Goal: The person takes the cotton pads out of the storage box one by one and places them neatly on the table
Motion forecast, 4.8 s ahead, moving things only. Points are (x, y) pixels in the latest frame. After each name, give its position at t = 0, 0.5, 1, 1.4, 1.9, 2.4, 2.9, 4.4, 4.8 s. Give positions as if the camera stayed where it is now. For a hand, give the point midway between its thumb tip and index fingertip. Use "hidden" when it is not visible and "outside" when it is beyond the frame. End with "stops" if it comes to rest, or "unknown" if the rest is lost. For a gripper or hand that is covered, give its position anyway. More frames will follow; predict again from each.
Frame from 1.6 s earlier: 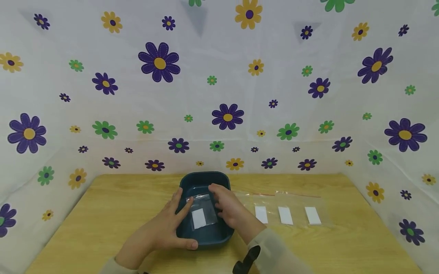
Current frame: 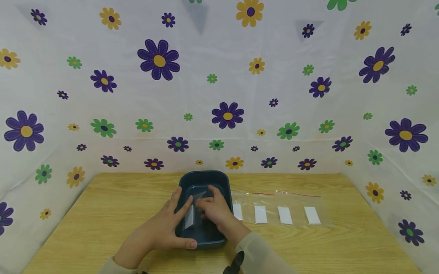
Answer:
clear zip bag with white cotton pad: (193, 212) (201, 213) (222, 199) (223, 201) (240, 199) (255, 195) (271, 194) (306, 195) (316, 198)
right hand: (196, 190) (194, 196) (217, 187) (221, 186) (236, 184) (250, 182) (265, 181) (298, 182) (307, 184)

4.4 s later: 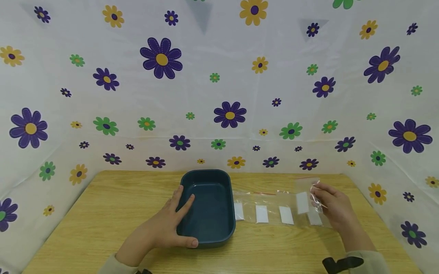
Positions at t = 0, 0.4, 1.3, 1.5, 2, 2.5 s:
clear zip bag with white cotton pad: (308, 196) (318, 199) (334, 205) (339, 208) (342, 213) (342, 215)
right hand: (300, 183) (309, 185) (324, 189) (327, 190) (335, 195) unknown

